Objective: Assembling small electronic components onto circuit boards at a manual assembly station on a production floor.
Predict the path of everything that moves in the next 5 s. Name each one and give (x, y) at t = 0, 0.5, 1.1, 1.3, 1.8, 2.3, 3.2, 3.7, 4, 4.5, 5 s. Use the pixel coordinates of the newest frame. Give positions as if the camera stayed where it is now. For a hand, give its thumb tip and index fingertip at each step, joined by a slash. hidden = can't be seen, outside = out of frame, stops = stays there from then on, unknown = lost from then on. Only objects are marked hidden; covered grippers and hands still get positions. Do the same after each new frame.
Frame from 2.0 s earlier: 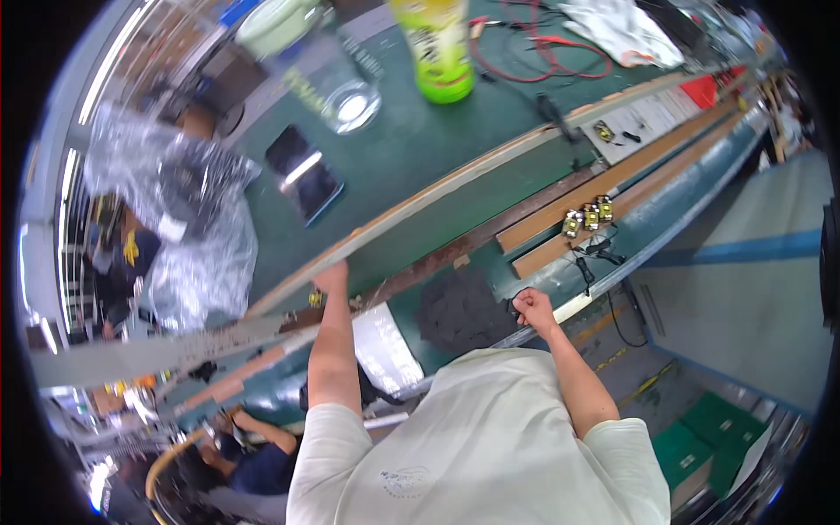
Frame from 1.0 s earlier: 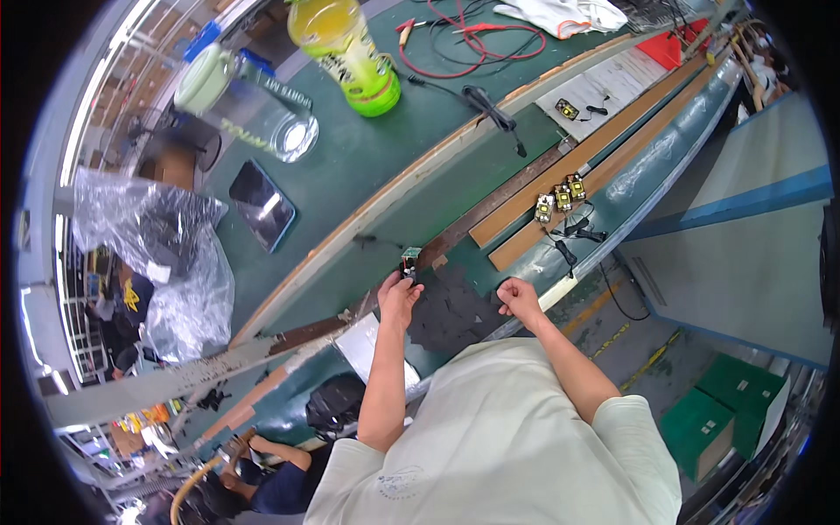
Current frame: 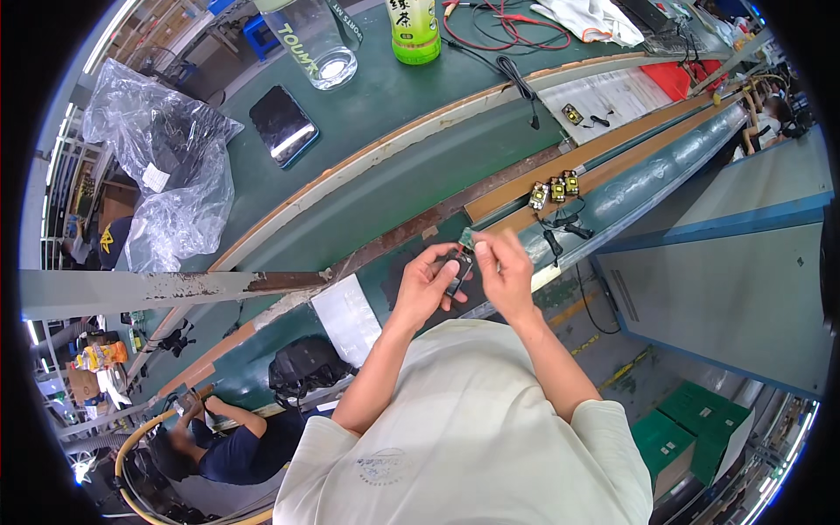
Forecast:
circuit board in black case with cable: (459, 262) (467, 279) (454, 271) (465, 269) (470, 256) (467, 267) (514, 212) (558, 187) (556, 194) (557, 198) (535, 199)
circuit board in black case with cable: (538, 196) (538, 196) (538, 196) (538, 196) (538, 196) (538, 196) (538, 196) (569, 177) (567, 181) (570, 190) (550, 193)
circuit board in black case with cable: (556, 189) (556, 189) (556, 189) (556, 189) (556, 189) (556, 189) (556, 189) (556, 189) (556, 189) (580, 180) (560, 184)
circuit board in black case with cable: (571, 182) (571, 182) (571, 182) (571, 182) (571, 182) (571, 182) (571, 182) (571, 182) (571, 182) (587, 172) (571, 175)
left hand: (457, 265)/(458, 250) (451, 267)/(452, 259) (444, 262)/(444, 248) (442, 259)/(443, 243) (459, 272)/(455, 245) (457, 267)/(458, 253) (407, 283)/(375, 264) (409, 289)/(376, 268) stops
right hand: (476, 245)/(478, 243) (475, 264)/(468, 280) (460, 273)/(458, 283) (452, 269)/(460, 265) (458, 257)/(470, 242) (463, 280)/(462, 255) (509, 218)/(522, 203) (551, 196)/(563, 176) (551, 195)/(563, 176) (578, 176)/(590, 164) (522, 213)/(529, 200)

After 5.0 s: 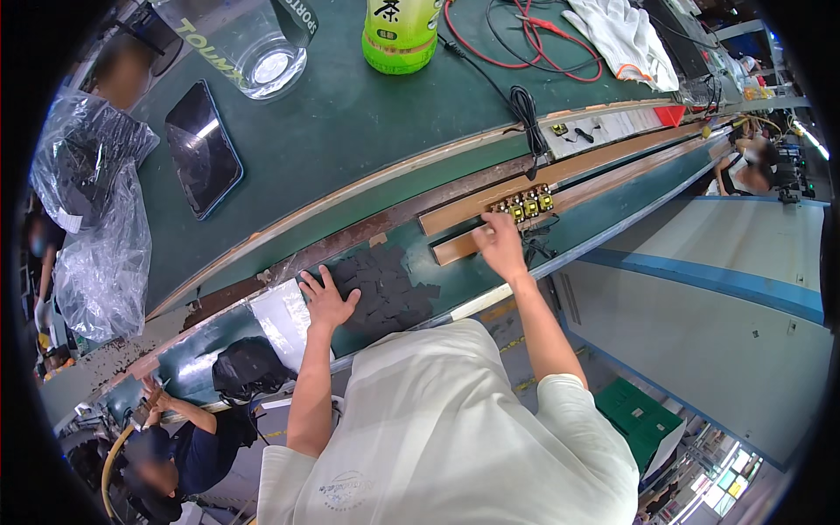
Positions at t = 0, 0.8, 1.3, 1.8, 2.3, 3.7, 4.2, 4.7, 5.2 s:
circuit board in black case with cable: (499, 211) (644, 158) stops
circuit board in black case with cable: (516, 207) (650, 157) stops
circuit board in black case with cable: (530, 203) (656, 157) stops
circuit board in black case with cable: (545, 198) (661, 155) stops
small black insulating sheet: hidden hidden hidden hidden (443, 268) (465, 277) (464, 280) (460, 278) (455, 276)
right hand: (482, 229)/(492, 214) (516, 205)/(536, 186) (391, 262)/(398, 246) (402, 263)/(408, 254) (447, 261)/(446, 270) (465, 270)/(470, 277) (462, 271)/(468, 278) (459, 271)/(463, 276) (455, 268)/(457, 272)

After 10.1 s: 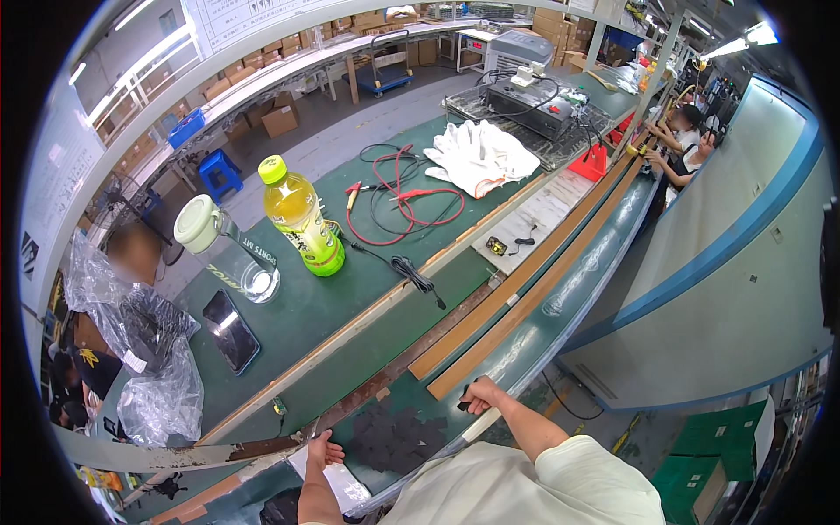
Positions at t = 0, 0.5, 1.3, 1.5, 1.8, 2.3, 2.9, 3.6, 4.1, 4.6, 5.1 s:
circuit board in black case with cable: (278, 408) (278, 408) (278, 408) (278, 408) (278, 408) (297, 394) (319, 379) (306, 438) (331, 457) (361, 467) (374, 468)
small black insulating sheet: (463, 404) (464, 404) (468, 404) (469, 403) (470, 402) (482, 447) (458, 442) (381, 425) hidden hidden hidden
left hand: (328, 432)/(338, 450) (328, 432)/(338, 451) (330, 432)/(340, 451) (331, 430)/(341, 449) (332, 431)/(342, 450) (293, 382)/(289, 384) (336, 371)/(331, 367) (373, 434)/(369, 408) (380, 436)/(384, 427) (383, 442)/(381, 431) (386, 442)/(382, 432)
right hand: (461, 399)/(465, 402) (461, 399)/(466, 402) (464, 398)/(470, 401) (467, 398)/(472, 401) (467, 396)/(473, 399) (479, 436)/(481, 442) (455, 436)/(455, 436) (385, 427)/(387, 424) (400, 410)/(401, 409) (407, 430)/(405, 441) (409, 431)/(409, 444)

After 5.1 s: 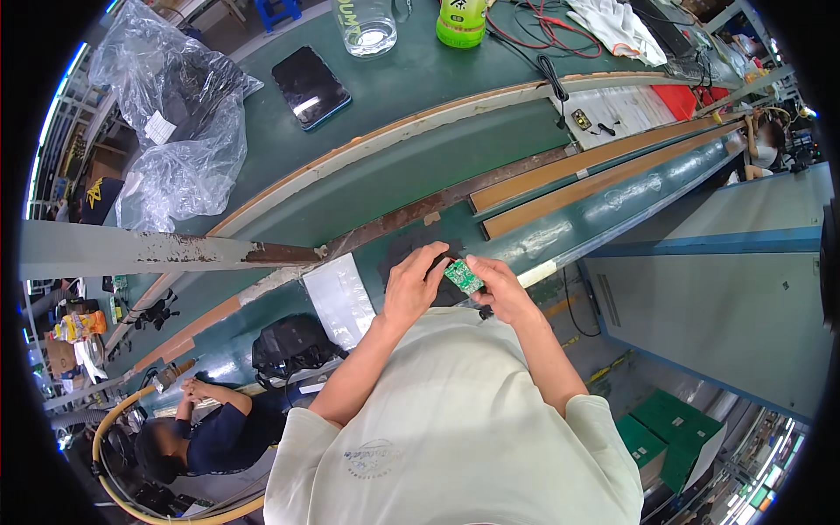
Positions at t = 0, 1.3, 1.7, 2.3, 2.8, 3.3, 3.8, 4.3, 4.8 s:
circuit board in black case with cable: (458, 273) (479, 259) (464, 255) (518, 215) (516, 200) stops
left hand: (442, 263)/(443, 249) (461, 271)/(459, 246) (445, 251)/(445, 239) (418, 241)/(415, 228) (401, 255)/(379, 228) (403, 255)/(380, 224) (404, 253)/(379, 219) (407, 249)/(381, 212) (436, 227)/(429, 205)
right hand: (470, 257)/(463, 273) (463, 260)/(475, 250) (451, 270)/(464, 238) (502, 224)/(510, 214) (510, 209)/(516, 197) (507, 213)/(519, 193) (461, 280)/(469, 260) (455, 285)/(463, 264) (451, 279)/(466, 249)

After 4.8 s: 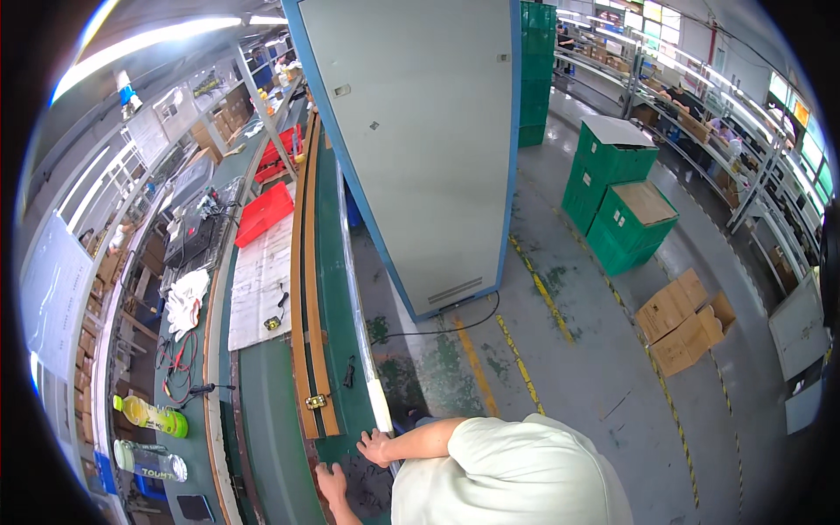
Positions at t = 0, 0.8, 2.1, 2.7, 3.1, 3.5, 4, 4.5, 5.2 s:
left hand: (334, 465)/(319, 465) (448, 409)/(458, 423) (437, 401)/(451, 410) (442, 408)/(455, 415) (434, 413)/(448, 420) (425, 417)/(439, 423) (428, 416)/(443, 422) stops
right hand: (382, 461)/(360, 444) (375, 456)/(363, 447) (363, 457)/(363, 455) (365, 456)/(366, 451) (355, 459)/(360, 452) (356, 468)/(360, 463) (356, 467)/(358, 461) stops

